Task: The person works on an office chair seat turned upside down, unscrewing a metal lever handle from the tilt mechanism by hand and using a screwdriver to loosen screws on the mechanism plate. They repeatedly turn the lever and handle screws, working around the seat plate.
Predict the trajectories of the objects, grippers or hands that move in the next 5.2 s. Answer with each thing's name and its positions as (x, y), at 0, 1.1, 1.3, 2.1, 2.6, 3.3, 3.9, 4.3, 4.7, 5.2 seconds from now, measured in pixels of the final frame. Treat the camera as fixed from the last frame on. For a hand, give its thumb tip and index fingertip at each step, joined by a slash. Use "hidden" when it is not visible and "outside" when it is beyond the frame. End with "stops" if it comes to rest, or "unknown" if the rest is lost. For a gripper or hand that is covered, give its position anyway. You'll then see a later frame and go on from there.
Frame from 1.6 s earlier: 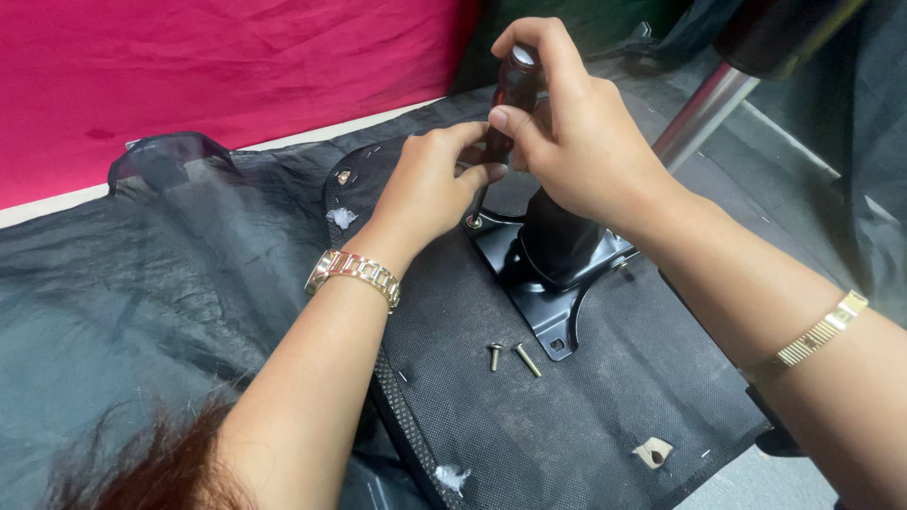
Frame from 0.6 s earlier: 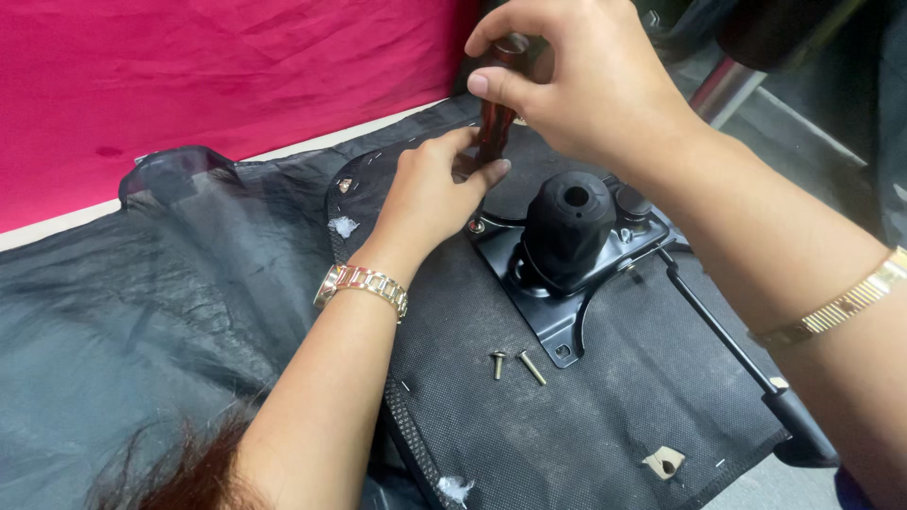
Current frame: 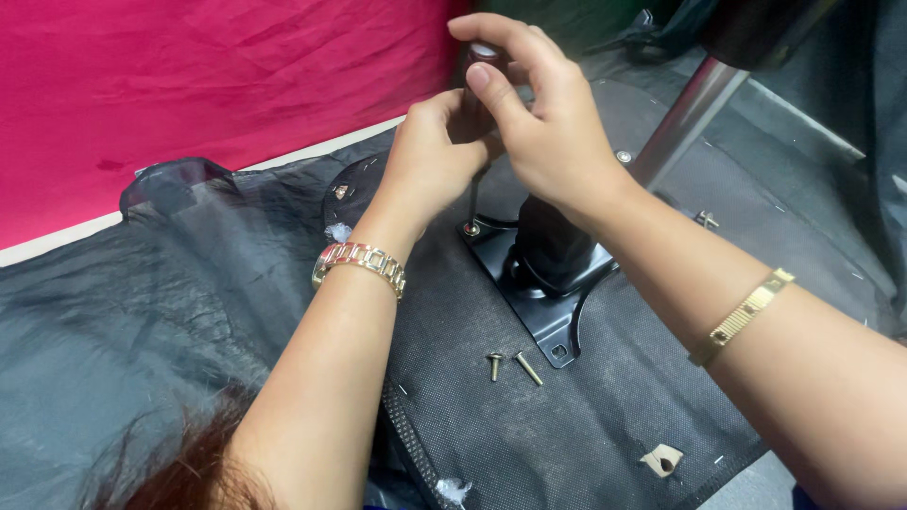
red and black screwdriver: (476, 125) (496, 113) (495, 119) (493, 125) (496, 120) (501, 115) (505, 120) stops
left hand: (506, 133)/(500, 114) (510, 129)/(502, 99) (505, 132)/(495, 110) (511, 115)/(506, 100) (524, 111)/(529, 73) (526, 113)/(516, 100) (524, 128)/(513, 97) (520, 128)/(516, 109) (525, 139)/(523, 112) (523, 142)/(513, 122)
right hand: (467, 71)/(452, 23) (505, 57)/(511, 5) (486, 61)/(495, 23) (496, 68)/(476, 38) (484, 66)/(485, 36) (474, 80)/(506, 27) (508, 64)/(503, 30) (515, 61)/(507, 30) (497, 73)/(507, 34) (500, 77)/(514, 33)

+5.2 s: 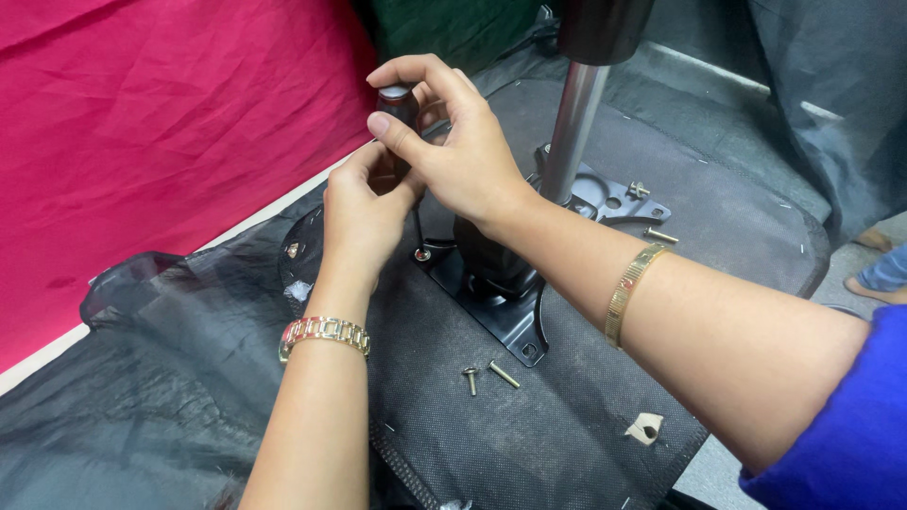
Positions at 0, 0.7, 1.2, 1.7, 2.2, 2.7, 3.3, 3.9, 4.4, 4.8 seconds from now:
left hand: (424, 172)/(412, 155) (416, 171)/(409, 142) (419, 166)/(414, 156) (423, 160)/(410, 134) (424, 174)/(411, 150) (417, 167)/(403, 147) (418, 173)/(393, 151) (426, 174)/(385, 149) (423, 173)/(391, 160) (423, 171)/(395, 152)
right hand: (374, 126)/(374, 84) (367, 138)/(371, 85) (379, 113)/(363, 79) (390, 97)/(376, 71) (391, 95)/(372, 73) (372, 105)/(360, 77) (370, 113)/(363, 83) (365, 109)/(373, 89) (370, 103)/(367, 95) (364, 113)/(360, 93)

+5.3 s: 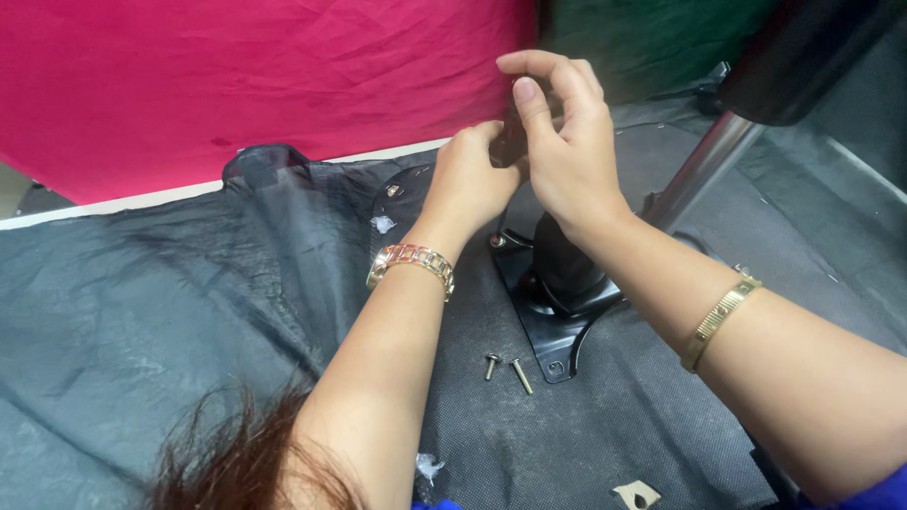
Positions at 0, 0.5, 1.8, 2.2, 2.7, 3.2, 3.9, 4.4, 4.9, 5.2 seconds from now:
red and black screwdriver: (512, 147) (512, 148) (526, 142) (523, 145) (521, 138) (521, 141) (523, 140) (525, 134) stops
left hand: (531, 159)/(512, 138) (533, 164)/(517, 127) (554, 124)/(535, 106) (535, 119)/(512, 79) (546, 116)/(532, 120) (544, 127)/(531, 103) (543, 121)/(530, 101) (545, 109)/(539, 101) (544, 113)/(537, 97) (539, 126)/(524, 99)
right hand: (515, 80)/(504, 66) (529, 74)/(506, 67) (520, 80)/(528, 61) (531, 76)/(517, 61) (524, 78)/(524, 54) (524, 82)/(522, 61) (528, 75)/(539, 44) (528, 74)/(521, 58) (530, 74)/(526, 55) (522, 79)/(533, 58)

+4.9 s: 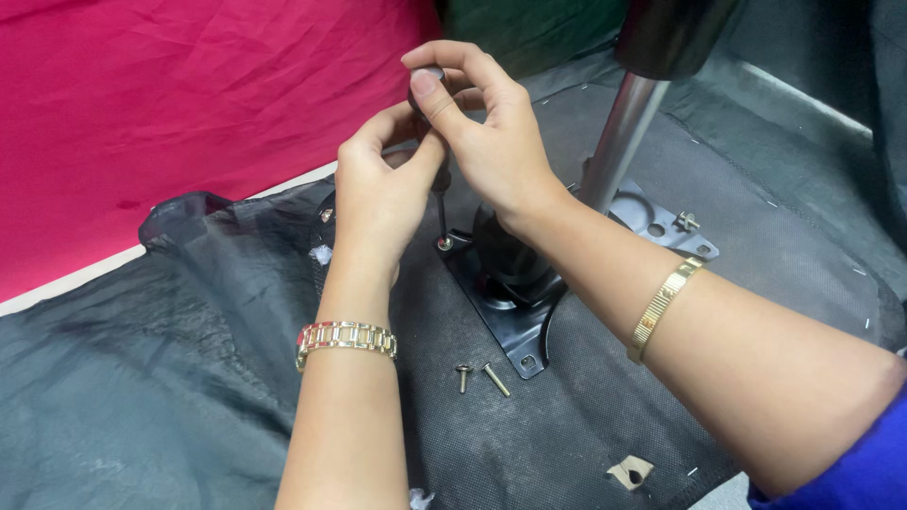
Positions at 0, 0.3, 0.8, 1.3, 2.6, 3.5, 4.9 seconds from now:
right hand: (415, 86)/(409, 66) (408, 93)/(416, 67) (423, 81)/(404, 67) (412, 81)/(398, 64) (417, 93)/(412, 60) (418, 88)/(417, 66) (433, 80)/(426, 55)

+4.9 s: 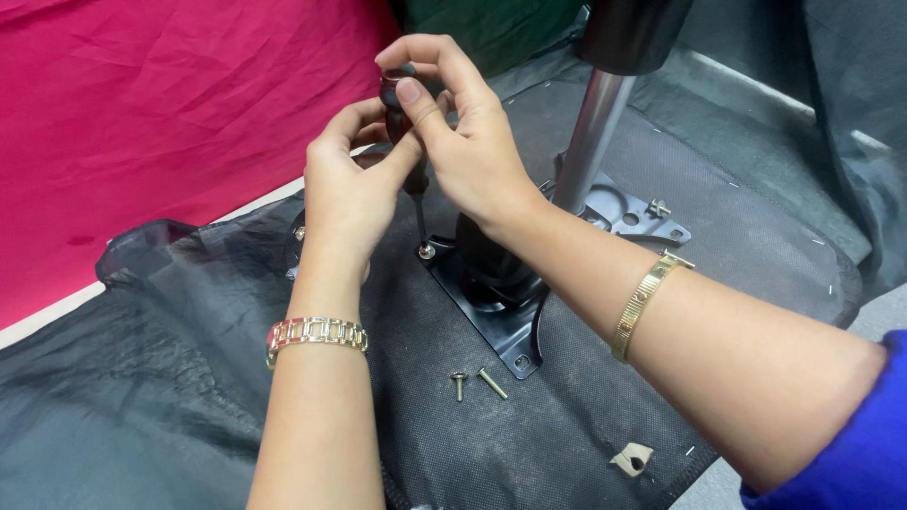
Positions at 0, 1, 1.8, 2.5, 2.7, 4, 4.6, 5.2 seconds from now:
red and black screwdriver: (407, 153) (410, 158) (408, 161) stops
left hand: (421, 129)/(403, 100) (422, 135)/(411, 108) (418, 143)/(403, 115) (416, 140)/(407, 112) (421, 136)/(411, 131) (428, 140)/(403, 115) (426, 141)/(420, 120) (430, 143)/(417, 131)
right hand: (397, 88)/(388, 64) (379, 95)/(383, 71) (371, 101)/(381, 71) (376, 100)/(375, 70) (401, 97)/(381, 77) (378, 108)/(377, 80) (390, 103)/(383, 89) (396, 89)/(376, 79)

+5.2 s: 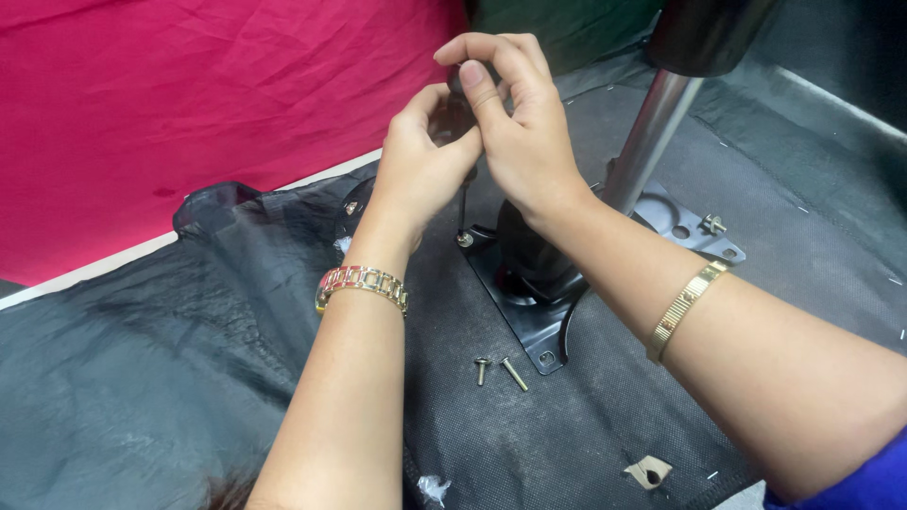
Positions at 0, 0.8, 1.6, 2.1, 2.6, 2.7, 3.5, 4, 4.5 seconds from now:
red and black screwdriver: (465, 142) (472, 140) (479, 132) (483, 128) (479, 125) (480, 127) (488, 128) (509, 131) (511, 152)
silver screw: (465, 239) (465, 239) (465, 239) (467, 231) (430, 217) (433, 218) (450, 226) hidden hidden
left hand: (486, 122)/(475, 110) (485, 111)/(485, 81) (448, 164)/(451, 162) (474, 232)/(467, 220) (451, 212)/(437, 222) (450, 214)/(436, 218) (447, 221)/(441, 210) (449, 229)/(441, 223) (439, 254)/(421, 255)
right hand: (460, 65)/(442, 54) (455, 72)/(452, 50) (498, 57)/(493, 30) (493, 51)/(493, 26) (514, 41)/(524, 27) (512, 43)/(523, 26) (513, 40)/(521, 24) (555, 49)/(558, 29) (548, 40)/(531, 36)

